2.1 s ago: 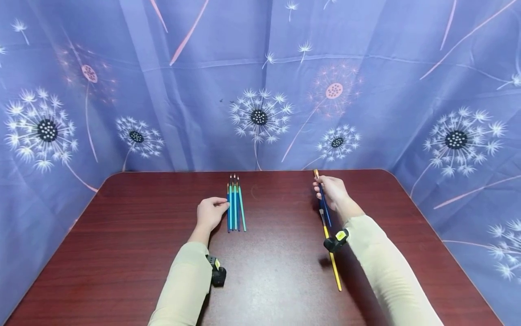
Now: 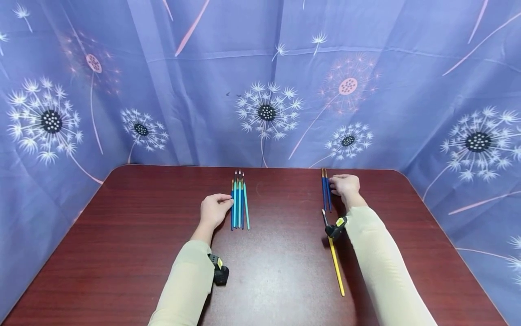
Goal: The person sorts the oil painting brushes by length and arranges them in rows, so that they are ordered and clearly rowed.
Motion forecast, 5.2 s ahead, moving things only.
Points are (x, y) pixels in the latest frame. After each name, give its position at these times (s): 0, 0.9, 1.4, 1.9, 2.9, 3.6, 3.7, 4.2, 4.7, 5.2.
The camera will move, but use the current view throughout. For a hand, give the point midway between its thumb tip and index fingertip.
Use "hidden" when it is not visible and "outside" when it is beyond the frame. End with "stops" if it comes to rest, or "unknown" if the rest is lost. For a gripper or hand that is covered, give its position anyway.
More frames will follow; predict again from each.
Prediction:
right hand: (334, 178) (331, 181) (328, 180) (317, 179) (276, 178) (257, 182) (254, 183) (247, 192) (249, 193) (250, 187)

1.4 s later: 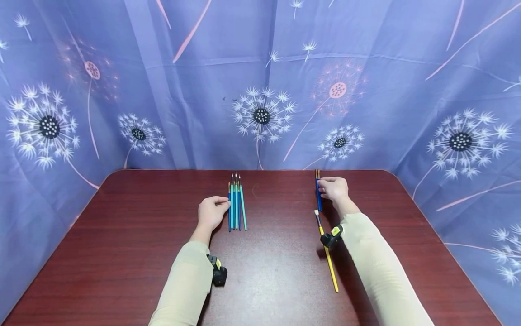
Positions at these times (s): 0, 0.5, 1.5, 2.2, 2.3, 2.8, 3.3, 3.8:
right hand: (322, 181) (311, 180) (272, 179) (253, 183) (250, 184) (244, 193) (245, 195) (247, 189)

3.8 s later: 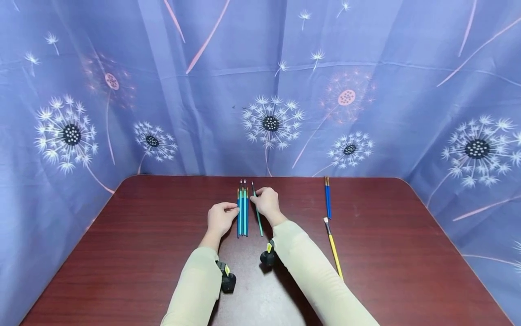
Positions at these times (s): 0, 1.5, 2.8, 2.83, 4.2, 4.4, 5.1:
long mint green paintbrush: (257, 210) (262, 209) (284, 208) (285, 208) (330, 218) (337, 222) (344, 239)
right hand: (255, 195) (258, 195) (282, 189) (283, 189) (330, 196) (337, 199) (345, 212)

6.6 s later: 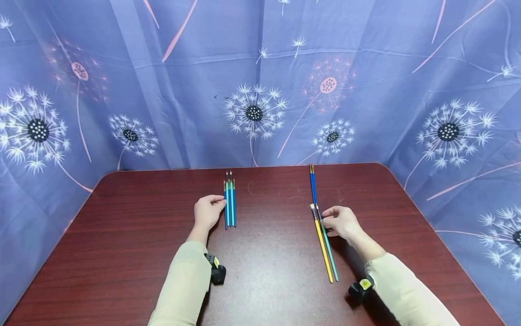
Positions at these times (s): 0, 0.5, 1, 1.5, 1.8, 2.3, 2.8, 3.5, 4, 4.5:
right hand: (325, 219) (324, 219) (323, 209) (313, 201) (304, 198) (288, 194) (271, 192) (248, 189) (241, 184) (238, 187)

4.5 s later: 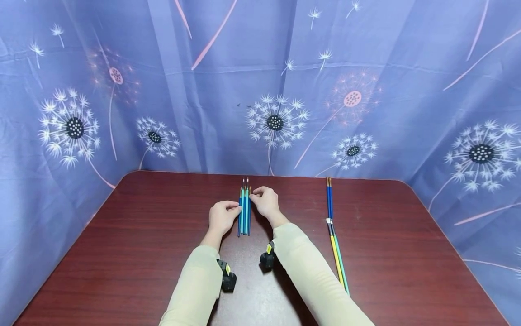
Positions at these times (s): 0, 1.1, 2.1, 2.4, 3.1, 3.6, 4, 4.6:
dark blue paintbrush: (250, 211) (257, 208) (258, 208) (259, 207) (269, 203) (279, 202) (289, 201) (311, 202)
right hand: (254, 194) (256, 195) (257, 197) (257, 196) (267, 191) (277, 189) (287, 189) (309, 190)

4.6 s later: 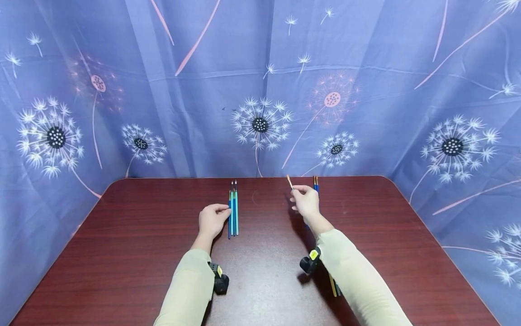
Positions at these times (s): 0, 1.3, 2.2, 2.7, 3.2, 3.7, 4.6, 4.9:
dark blue paintbrush: (298, 200) (323, 195) (323, 194) (321, 194) (319, 193) stops
right hand: (296, 189) (326, 187) (328, 186) (325, 187) (324, 188) (324, 188) (328, 184) (318, 182)

